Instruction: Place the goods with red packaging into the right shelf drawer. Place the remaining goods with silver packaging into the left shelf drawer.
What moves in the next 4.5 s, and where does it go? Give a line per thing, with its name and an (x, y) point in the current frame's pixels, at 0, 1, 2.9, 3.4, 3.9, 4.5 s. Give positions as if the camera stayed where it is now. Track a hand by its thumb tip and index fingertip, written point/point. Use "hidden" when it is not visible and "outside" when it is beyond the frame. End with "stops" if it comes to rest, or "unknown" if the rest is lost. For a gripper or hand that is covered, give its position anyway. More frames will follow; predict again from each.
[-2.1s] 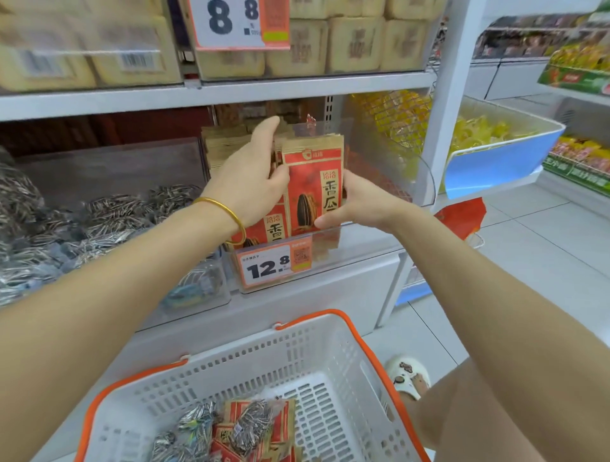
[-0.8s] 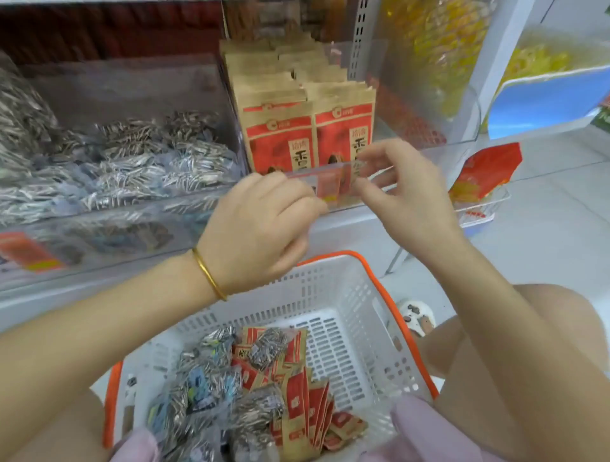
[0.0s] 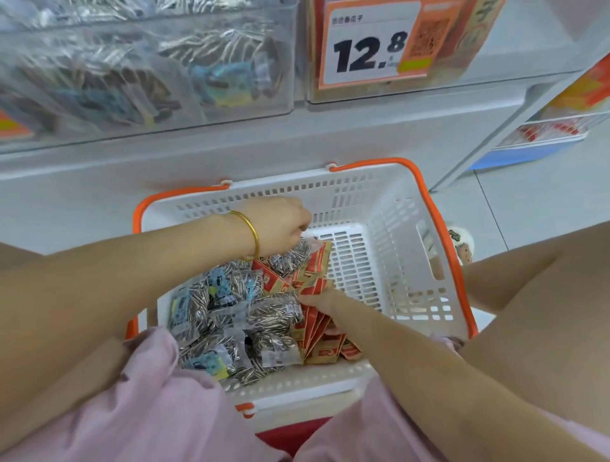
stack of red seed packets: (313, 321) (338, 237) hidden outside stops
silver sunflower seed bag: (274, 312) (274, 312) (274, 312) (274, 312) (274, 312) (297, 329)
left hand: (304, 219)/(308, 222) (326, 207)/(327, 196) unknown
right hand: (296, 299)/(308, 306) (374, 191)/(358, 194) unknown

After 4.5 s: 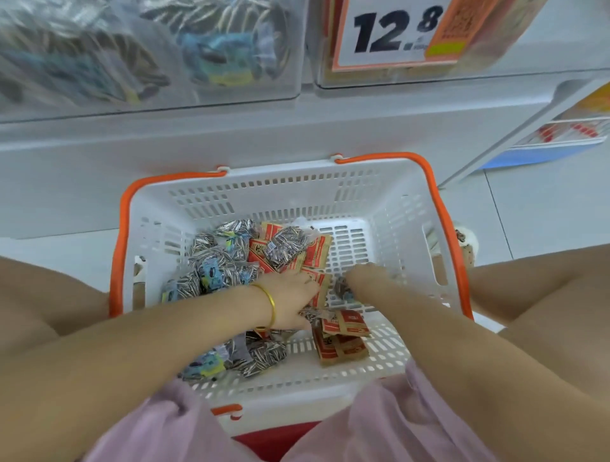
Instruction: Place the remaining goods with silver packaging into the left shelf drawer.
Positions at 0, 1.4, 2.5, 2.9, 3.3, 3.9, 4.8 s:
silver sunflower seed bag: (291, 326) (308, 254) (200, 218) (105, 190) (135, 186) (19, 188) hidden
silver sunflower seed bag: (345, 290) (365, 235) (285, 235) (206, 174) (244, 116) (209, 125) outside
left hand: (313, 322)/(315, 287) (297, 238)/(309, 207) (239, 191)/(239, 163) (138, 92)/(165, 108) (116, 78)/(139, 104) outside/(155, 77) unknown
right hand: (361, 284)/(357, 278) (373, 231)/(364, 218) (298, 245)/(281, 181) (138, 137)/(123, 59) (253, 109)/(250, 60) (231, 194)/(279, 167) outside

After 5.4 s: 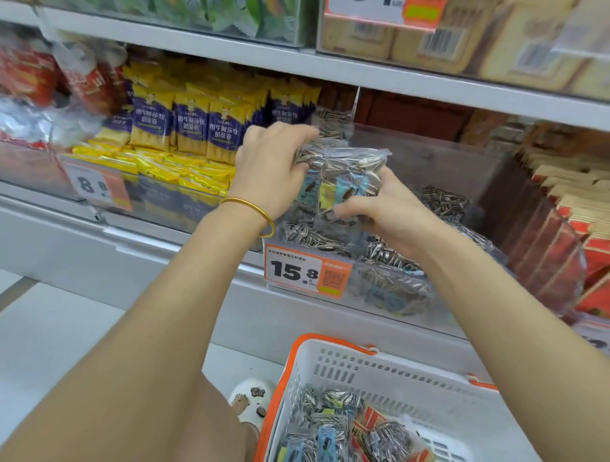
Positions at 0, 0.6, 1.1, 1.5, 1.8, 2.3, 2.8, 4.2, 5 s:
silver sunflower seed bag: (347, 189) (319, 201) (300, 201) (303, 201) (298, 200) stops
silver sunflower seed bag: outside outside outside outside outside outside outside (401, 406) (418, 396)
silver sunflower seed bag: (335, 459) (335, 459) (335, 459) (335, 459) (335, 459) (335, 459) (334, 448) (506, 438) outside
left hand: (302, 160)/(317, 128) (276, 155)/(283, 140) (270, 153)/(288, 143) (270, 152)/(286, 141) (249, 155)/(255, 142) (371, 382)/(364, 377) (365, 384)/(359, 375) (418, 422)/(409, 380) (442, 440)/(434, 379)
right hand: (330, 209)/(344, 170) (306, 215)/(328, 188) (327, 166)/(325, 137) (299, 194)/(320, 144) (305, 190)/(349, 126) (415, 386)/(409, 384) (317, 445)/(342, 432) (501, 443)/(472, 391) outside/(456, 393)

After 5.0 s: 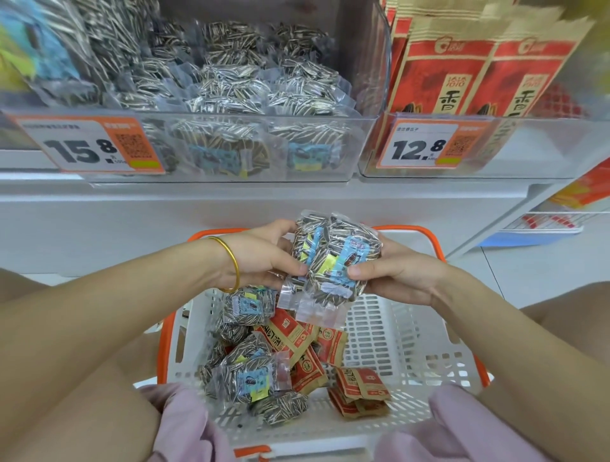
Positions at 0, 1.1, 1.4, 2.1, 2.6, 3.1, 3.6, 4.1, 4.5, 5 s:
silver sunflower seed bag: (305, 252) outside outside outside outside outside outside outside stops
silver sunflower seed bag: (340, 265) outside outside outside outside outside outside outside outside outside
left hand: (306, 275)/(307, 231) (240, 81)/(225, 94) (240, 85)/(233, 91) (240, 88)/(236, 91) (239, 88)/(237, 87) (238, 88)/(236, 88) (237, 86)/(234, 88) (237, 86)/(234, 90) (237, 86)/(233, 90) (233, 75)/(232, 85)
right hand: (348, 283)/(320, 235) outside outside (246, 13)/outside (240, 1)/outside outside outside outside outside (232, 7)/outside

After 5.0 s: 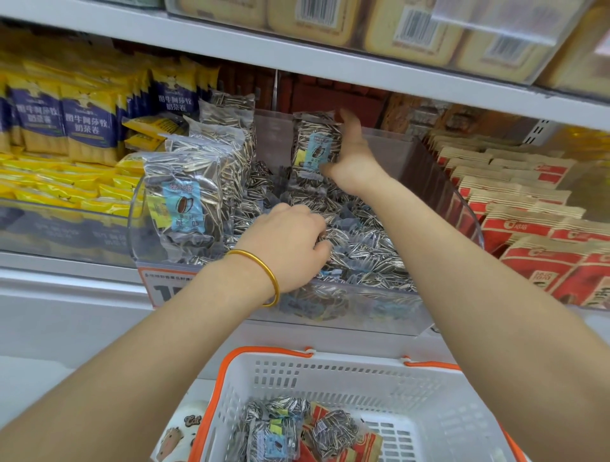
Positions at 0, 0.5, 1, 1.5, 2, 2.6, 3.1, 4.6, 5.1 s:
silver sunflower seed bag: (315, 151) (311, 134) stops
silver sunflower seed bag: hidden (274, 438) (274, 438) (285, 438) (307, 418) (339, 402) (361, 390) (306, 180) (310, 178)
silver sunflower seed bag: (334, 432) (334, 432) (334, 432) (341, 433) (380, 432) (413, 433) (403, 426) (320, 185) (322, 186)
left hand: (329, 233)/(319, 234) (350, 388)/(339, 376) (271, 422)/(279, 410) outside/(269, 414) (308, 431)/(296, 398) (342, 441)/(340, 395) (354, 440)/(365, 398) (284, 242)/(290, 239) (284, 241)/(290, 242)
right hand: (322, 168)/(342, 108) (394, 374)/(382, 372) (366, 443)/(333, 398) (349, 444)/(356, 430) (386, 420)/(375, 411) outside/(385, 403) outside/(380, 373) (329, 201)/(322, 143) (337, 200)/(320, 142)

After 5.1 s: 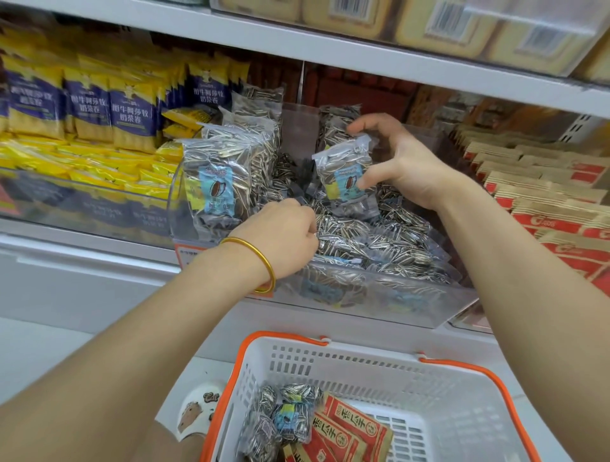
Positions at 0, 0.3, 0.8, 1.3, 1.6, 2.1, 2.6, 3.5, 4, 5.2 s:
silver sunflower seed bag: (334, 170) (332, 169) (331, 177) (333, 173) (334, 173) (338, 170) (337, 164) (335, 164) (340, 165) (348, 168)
silver sunflower seed bag: (346, 177) (340, 176) (338, 185) (349, 182) (344, 184) (356, 178) (359, 172) (340, 173) (344, 178) (383, 151)
left hand: (307, 229)/(311, 230) (308, 229)/(312, 230) (309, 230)/(312, 231) (309, 229)/(312, 230) (308, 229)/(311, 230) (309, 228)/(313, 228) (310, 228)/(313, 229) (309, 229)/(312, 228) (308, 229)/(312, 229) (347, 192)/(347, 131)
right hand: (360, 191)/(345, 134) (350, 180)/(343, 119) (345, 184)/(343, 152) (356, 184)/(354, 155) (351, 188)/(351, 155) (361, 173)/(361, 147) (362, 163)/(366, 139) (351, 182)/(367, 146) (349, 180)/(358, 143) (379, 145)/(409, 140)

